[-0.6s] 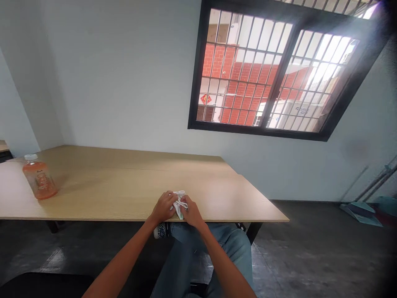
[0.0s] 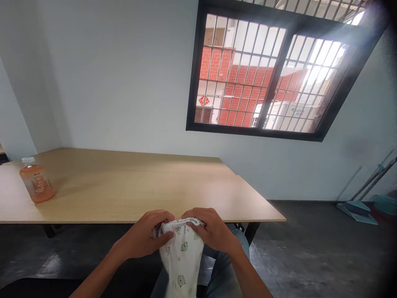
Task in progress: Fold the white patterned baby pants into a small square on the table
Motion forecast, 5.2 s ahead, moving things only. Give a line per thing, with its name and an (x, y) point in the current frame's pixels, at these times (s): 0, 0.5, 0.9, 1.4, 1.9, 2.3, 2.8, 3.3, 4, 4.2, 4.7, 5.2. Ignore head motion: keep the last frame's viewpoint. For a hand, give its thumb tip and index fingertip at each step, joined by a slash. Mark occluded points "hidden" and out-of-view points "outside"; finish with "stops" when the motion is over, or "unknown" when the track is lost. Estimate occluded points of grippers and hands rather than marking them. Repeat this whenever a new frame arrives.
white patterned baby pants: (182, 252) (187, 245) (184, 208) (183, 207) (182, 200) (181, 202) (180, 200) (178, 196) (185, 202) (186, 208) (191, 196) (185, 195)
left hand: (172, 231)/(174, 225) (167, 213)/(166, 212) (177, 192)/(178, 186) (177, 200)/(179, 194) (177, 193)/(179, 188) (177, 193)/(179, 188) (199, 227)/(205, 218) (179, 227)/(183, 214) (154, 229)/(160, 209) (148, 233)/(155, 218) (170, 179)/(166, 185) (163, 183)/(158, 187)
right hand: (189, 221)/(181, 220) (201, 205)/(214, 214) (192, 193)/(191, 192) (187, 199)/(190, 191) (187, 191)/(189, 185) (188, 192)/(190, 185) (191, 183)/(191, 182) (201, 184)/(202, 184) (212, 226)/(206, 210) (216, 234)/(209, 221) (220, 193)/(220, 201) (210, 192)/(210, 189)

